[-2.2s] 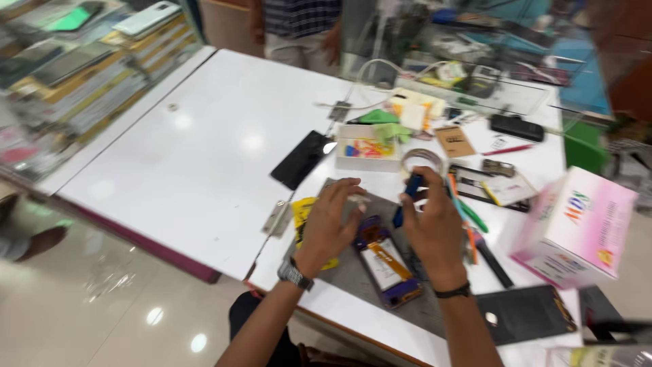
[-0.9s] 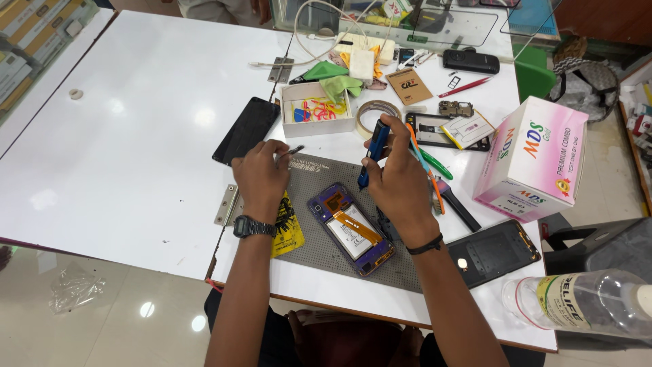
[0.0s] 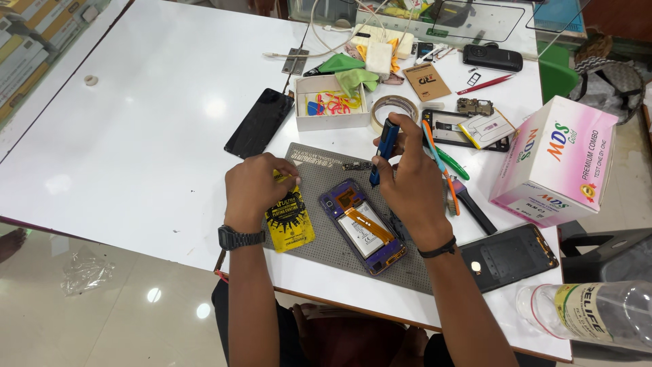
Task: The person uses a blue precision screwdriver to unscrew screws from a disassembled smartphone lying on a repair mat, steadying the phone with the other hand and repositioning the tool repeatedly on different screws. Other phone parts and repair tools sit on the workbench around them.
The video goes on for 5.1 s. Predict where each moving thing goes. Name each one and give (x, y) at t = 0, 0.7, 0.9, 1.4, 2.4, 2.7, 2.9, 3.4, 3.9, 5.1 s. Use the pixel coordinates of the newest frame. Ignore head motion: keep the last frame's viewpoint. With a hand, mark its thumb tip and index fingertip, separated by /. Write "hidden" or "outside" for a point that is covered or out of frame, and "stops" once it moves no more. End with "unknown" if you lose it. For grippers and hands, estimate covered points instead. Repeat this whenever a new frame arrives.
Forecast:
blue precision screwdriver: (384, 151) (386, 149) (388, 145) (396, 151) (366, 161) (374, 155) (363, 159) stops
left hand: (296, 181)/(293, 175) (301, 177)/(300, 178) (311, 167)/(308, 167) (333, 163)/(332, 164) (342, 181)/(340, 178) (342, 180)/(340, 178) (341, 182)/(341, 175) (340, 185)/(341, 174) stops
right hand: (376, 158)/(394, 117) (378, 156)/(397, 116) (379, 152)/(404, 113) (385, 159)/(441, 137) (358, 169)/(380, 142) (367, 160)/(397, 130) (357, 165)/(379, 136) (355, 163)/(369, 134) (352, 164)/(366, 134) (359, 161)/(374, 130)

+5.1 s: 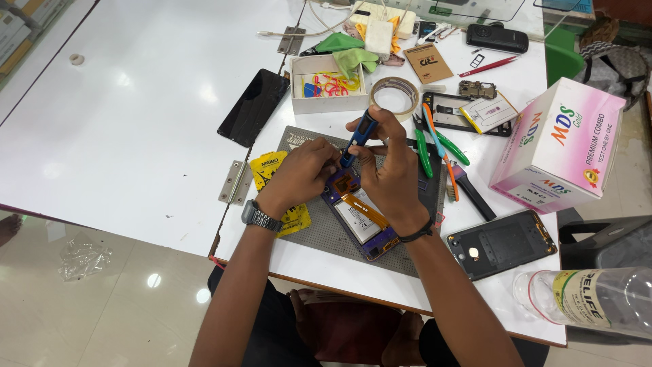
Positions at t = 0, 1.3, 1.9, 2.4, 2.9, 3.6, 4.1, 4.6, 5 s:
blue precision screwdriver: (358, 140) (357, 141) (378, 129) (365, 139) (357, 141) (350, 144) (346, 146) (342, 140) (333, 138)
right hand: (356, 143)/(372, 108) (351, 145)/(369, 113) (369, 136)/(408, 101) (360, 145)/(381, 113) (358, 148)/(366, 112) (349, 150)/(357, 117) (347, 153)/(351, 121) (350, 144)/(348, 108) (325, 140)/(330, 107)

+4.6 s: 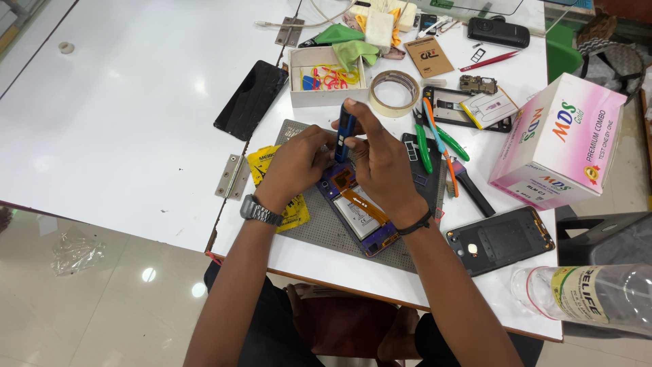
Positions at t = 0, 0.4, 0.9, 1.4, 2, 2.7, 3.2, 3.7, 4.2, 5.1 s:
left hand: (328, 156)/(334, 144) (329, 150)/(328, 147) (332, 149)/(330, 149) (330, 154)/(324, 155) (330, 152)/(327, 151) (332, 149)/(329, 148) (330, 151)/(324, 152) (334, 149)/(334, 144) stops
right hand: (352, 138)/(351, 101) (327, 133)/(332, 100) (322, 131)/(344, 96) (318, 135)/(337, 105) (329, 131)/(344, 109) (332, 127)/(349, 108) (321, 136)/(341, 112) (336, 129)/(345, 105) (334, 128)/(345, 103) (341, 124)/(357, 104)

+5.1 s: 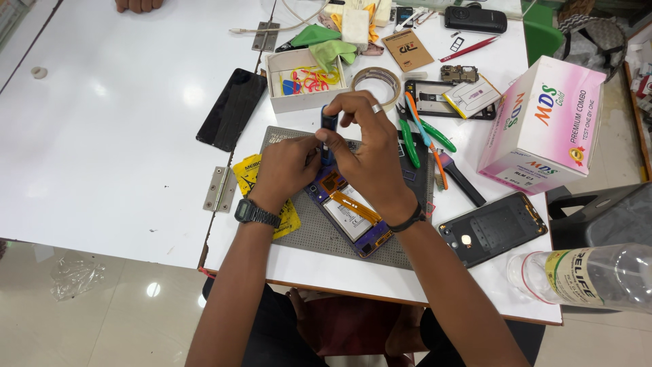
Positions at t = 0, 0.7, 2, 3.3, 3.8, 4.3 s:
left hand: (317, 154)/(319, 148) (325, 174)/(319, 163) (322, 174)/(315, 166) (317, 173)/(315, 164) (318, 171)/(316, 164) (323, 171)/(316, 168)
right hand: (316, 131)/(331, 110) (336, 132)/(334, 111) (329, 133)/(332, 111) (327, 128)/(326, 106) (334, 131)/(336, 106) (324, 140)/(336, 110)

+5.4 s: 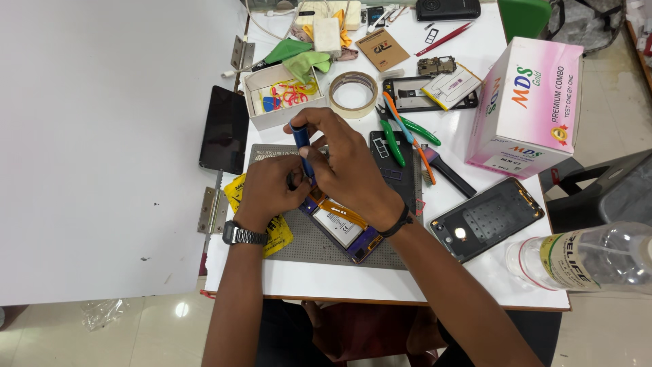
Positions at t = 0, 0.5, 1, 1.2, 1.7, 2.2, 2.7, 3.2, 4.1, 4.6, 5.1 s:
blue precision screwdriver: (304, 149) (303, 146) (306, 150) (305, 145) (301, 144) (316, 134) (340, 117) (342, 111) (339, 117) (351, 104) (351, 105)
left hand: (306, 183)/(297, 183) (308, 182)/(297, 182) (307, 183)/(298, 182) (309, 181)/(301, 177) (307, 179)/(300, 179) (311, 178)/(308, 176) (313, 177)/(306, 175) (310, 174)/(306, 173) (317, 179)/(308, 176) stops
right hand: (305, 154)/(297, 123) (302, 148)/(298, 126) (308, 147)/(300, 128) (295, 149)/(302, 129) (294, 155)/(294, 122) (305, 140)/(312, 108) (330, 114)/(344, 83) (331, 117)/(343, 85) (326, 120)/(338, 88) (340, 110)/(355, 79) (339, 112)/(354, 77)

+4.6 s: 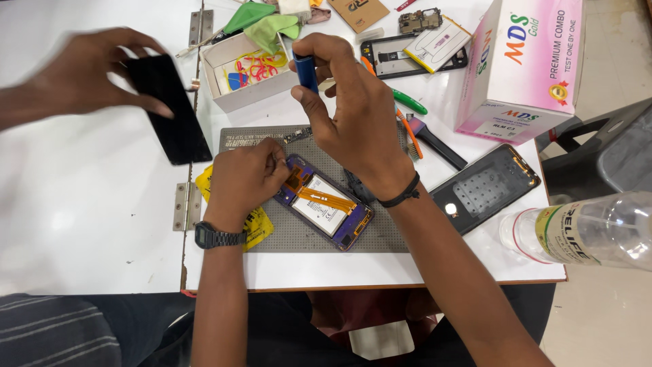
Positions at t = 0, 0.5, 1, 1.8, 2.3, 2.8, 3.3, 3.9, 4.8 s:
blue precision screwdriver: (307, 80) (306, 81) (314, 74) (384, 41) (407, 27) (404, 25) (367, 42) (303, 104) (339, 76)
left hand: (283, 164)/(279, 162) (285, 167)/(282, 166) (273, 150)/(268, 153) (297, 143)/(288, 137) (328, 104)/(326, 101) outside (268, 106)/(262, 98) (277, 137)/(272, 139) (303, 154)/(284, 156)
right hand: (295, 87)/(305, 48) (294, 90)/(303, 45) (300, 79)/(312, 40) (374, 27)/outside (399, 15)/outside (398, 15)/outside (357, 34)/outside (298, 112)/(292, 61) (325, 55)/(355, 17)

